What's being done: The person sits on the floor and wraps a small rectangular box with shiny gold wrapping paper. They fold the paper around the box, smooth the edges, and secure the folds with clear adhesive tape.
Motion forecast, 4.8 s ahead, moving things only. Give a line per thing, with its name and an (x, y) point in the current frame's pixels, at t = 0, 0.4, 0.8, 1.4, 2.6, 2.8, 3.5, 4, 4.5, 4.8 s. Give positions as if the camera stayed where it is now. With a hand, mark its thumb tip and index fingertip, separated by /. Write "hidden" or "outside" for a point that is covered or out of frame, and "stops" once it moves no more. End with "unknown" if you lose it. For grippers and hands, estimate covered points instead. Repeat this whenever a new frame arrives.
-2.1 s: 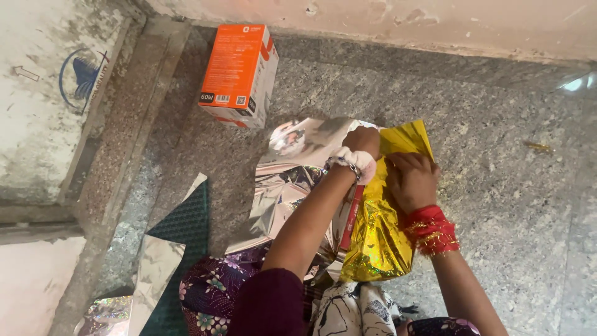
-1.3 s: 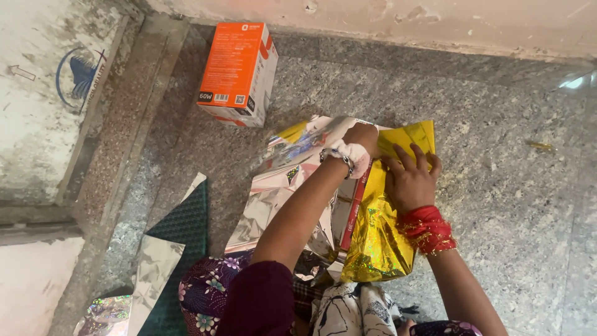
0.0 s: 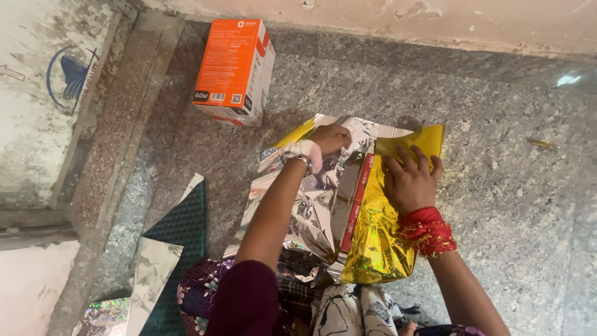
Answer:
left hand: (348, 142)/(349, 145) (377, 145)/(373, 144) (377, 150)/(374, 153) (376, 150)/(375, 146) (369, 149)/(365, 147) (368, 148)/(365, 146) (367, 149)/(365, 152) (363, 147)/(362, 154) stops

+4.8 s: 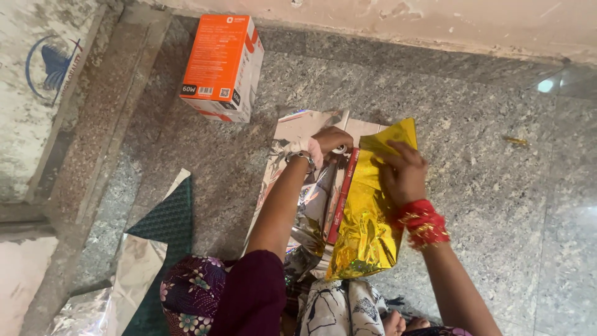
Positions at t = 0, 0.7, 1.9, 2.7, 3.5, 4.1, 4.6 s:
right hand: (387, 165)/(380, 154) (444, 264)/(443, 246) (438, 261)/(439, 242) (435, 261)/(434, 237) (437, 267)/(429, 244) (443, 265)/(427, 250) (439, 260)/(428, 250)

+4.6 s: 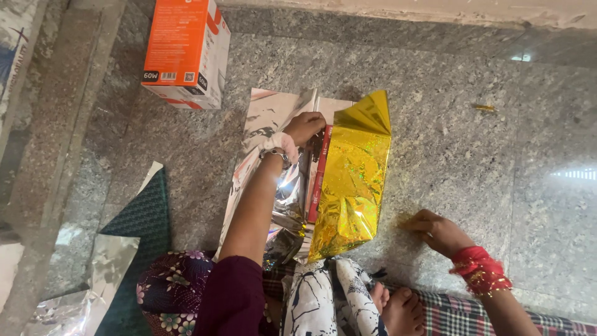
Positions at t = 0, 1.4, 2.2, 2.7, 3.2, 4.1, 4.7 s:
piece of clear tape: (403, 221) (399, 220) (397, 222) (397, 221) (394, 218) (397, 219) (381, 168)
right hand: (416, 235)/(405, 226) (400, 234)/(398, 223) (399, 234)/(396, 218) (404, 235)/(399, 215) (400, 224)/(398, 215) (405, 224)/(409, 219) (387, 177)/(388, 165)

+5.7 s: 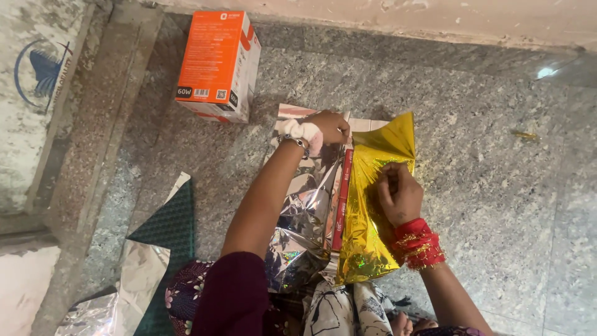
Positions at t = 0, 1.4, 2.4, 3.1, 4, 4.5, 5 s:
piece of clear tape: (383, 170) (363, 148) (357, 143) (356, 149) hidden hidden hidden
left hand: (346, 143)/(340, 140) (349, 144)/(346, 141) (351, 157)/(353, 151) (346, 163)/(347, 157) (320, 164)/(324, 161) (328, 177)/(329, 176) (336, 182)/(339, 176)
right hand: (385, 179)/(387, 169) (369, 159)/(361, 145) (364, 143)/(355, 140) (358, 145)/(356, 140) (402, 145)/(407, 119) (372, 189)/(376, 172) (396, 195)/(400, 182)

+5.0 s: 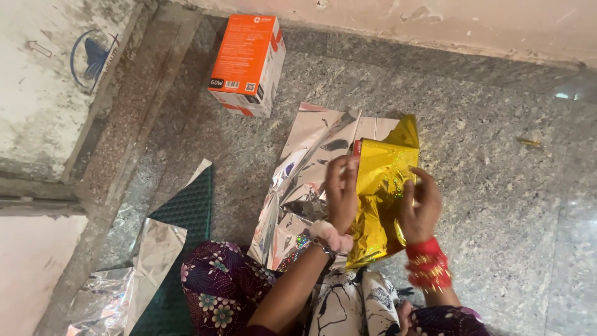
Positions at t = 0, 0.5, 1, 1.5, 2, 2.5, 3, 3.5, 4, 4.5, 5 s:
gold and silver foil wrapping paper: (365, 189) (369, 189) (361, 187) (360, 183) (364, 185) (364, 185) (333, 182) (330, 183) (334, 180) (334, 175) (332, 182)
left hand: (353, 167)/(356, 162) (374, 157)/(374, 155) (367, 149)/(367, 150) (362, 146)/(364, 146) (368, 147)/(368, 148) (358, 146)/(357, 143) (324, 185)/(323, 181) (323, 188)/(324, 183) (326, 175)/(326, 171) (328, 184)/(331, 181) (320, 196)/(321, 194)
right hand: (409, 182)/(412, 171) (392, 226)/(391, 215) (369, 220)/(370, 206) (356, 223)/(355, 205) (334, 247)/(360, 229) (390, 208)/(410, 196) (348, 198)/(354, 179) (338, 202)/(340, 186) (340, 198)/(338, 187) (343, 200)/(338, 181) (353, 206)/(356, 180)

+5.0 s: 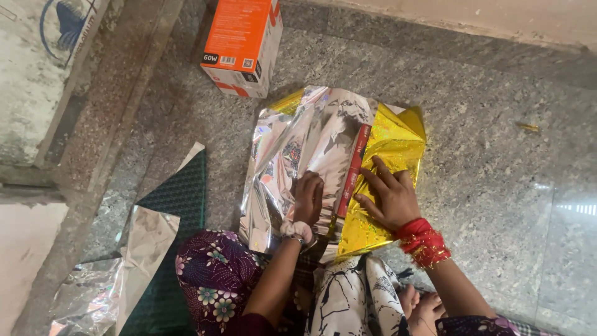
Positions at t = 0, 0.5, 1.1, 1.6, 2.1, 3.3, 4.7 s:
gold and silver foil wrapping paper: (334, 172) (329, 172) (327, 170) (326, 172) (326, 169) stops
left hand: (321, 185)/(321, 183) (319, 183)/(318, 179) (320, 183)/(319, 178) (316, 183)/(316, 177) (313, 179)/(313, 175) (311, 166)/(310, 163) (304, 153)/(303, 150)
right hand: (358, 197)/(361, 169) (340, 200)/(361, 163) (328, 217)/(343, 170) (322, 205)/(341, 174) (332, 195)/(343, 178) (326, 208)/(342, 171) (333, 177)/(356, 147)

